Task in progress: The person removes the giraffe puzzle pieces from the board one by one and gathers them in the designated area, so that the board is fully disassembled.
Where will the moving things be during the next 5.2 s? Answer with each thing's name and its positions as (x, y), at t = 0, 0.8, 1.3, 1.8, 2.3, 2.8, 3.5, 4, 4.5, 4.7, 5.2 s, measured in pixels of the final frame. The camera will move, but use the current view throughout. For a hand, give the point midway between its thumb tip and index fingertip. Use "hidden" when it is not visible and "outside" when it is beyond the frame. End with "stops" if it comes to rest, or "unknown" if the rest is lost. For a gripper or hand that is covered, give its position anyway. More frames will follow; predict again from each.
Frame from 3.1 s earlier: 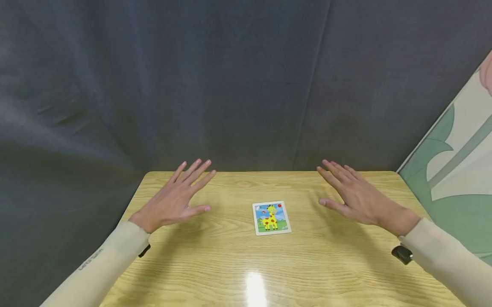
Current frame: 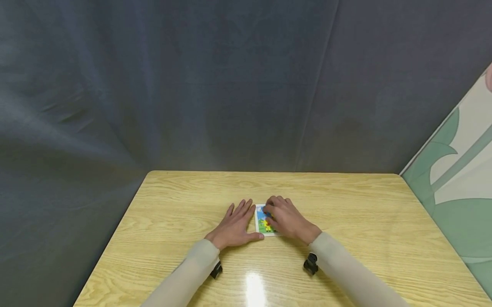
blue puzzle piece with white cloud: (261, 210) (261, 210) (260, 211) (261, 209) (261, 210) (272, 207) (291, 205) (296, 206) stops
right hand: (269, 216) (266, 213) (265, 214) (266, 210) (265, 208) (277, 203) (297, 201) stops

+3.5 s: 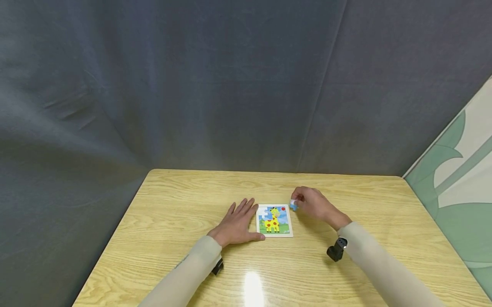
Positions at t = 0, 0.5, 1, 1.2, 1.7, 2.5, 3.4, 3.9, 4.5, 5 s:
right hand: (299, 202) (303, 204) (303, 204) (303, 204) (302, 203) (287, 208) (279, 211) stops

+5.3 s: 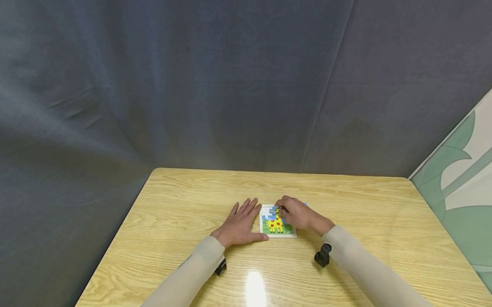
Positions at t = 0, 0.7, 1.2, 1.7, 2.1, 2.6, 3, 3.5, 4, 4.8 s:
puzzle piece with giraffe head: (275, 210) (287, 208) (302, 206) (314, 206) (317, 207) (316, 206) (315, 207) (319, 207) stops
right hand: (282, 210) (295, 206) (309, 204) (321, 205) (324, 207) (323, 206) (324, 206) (317, 204) (302, 209) (292, 212)

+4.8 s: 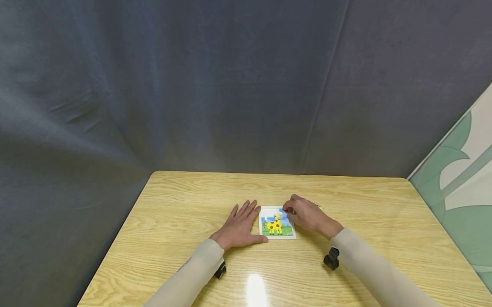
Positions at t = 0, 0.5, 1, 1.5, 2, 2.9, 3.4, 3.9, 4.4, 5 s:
blue puzzle piece with red sun: (285, 211) (286, 211) (285, 210) (284, 211) (289, 211) (317, 209) (329, 210) stops
right hand: (290, 213) (290, 213) (290, 210) (289, 209) (293, 206) (321, 205) (333, 207) stops

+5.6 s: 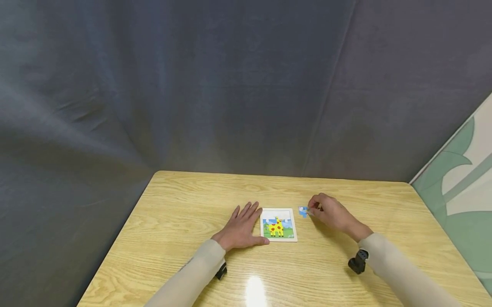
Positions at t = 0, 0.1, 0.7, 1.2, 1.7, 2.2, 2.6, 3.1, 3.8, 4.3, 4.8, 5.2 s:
right hand: (315, 210) (311, 210) (291, 218) (277, 224) (273, 226) (270, 226) (270, 226) (273, 220) (273, 226) (273, 227) (272, 223) (271, 218)

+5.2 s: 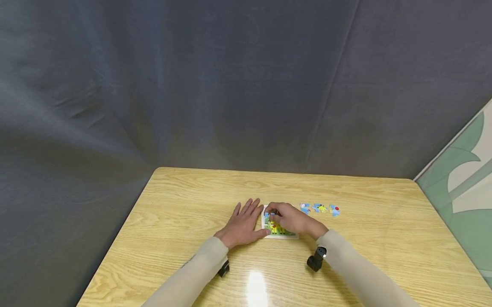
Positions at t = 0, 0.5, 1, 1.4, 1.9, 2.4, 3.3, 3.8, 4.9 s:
puzzle piece with sky and greenery: (268, 217) (274, 218) (286, 218) (295, 218) (305, 221) (312, 223) (308, 222) (307, 221) hidden
right hand: (272, 216) (278, 214) (290, 216) (299, 216) (310, 219) (317, 223) (314, 221) (313, 221) (287, 223)

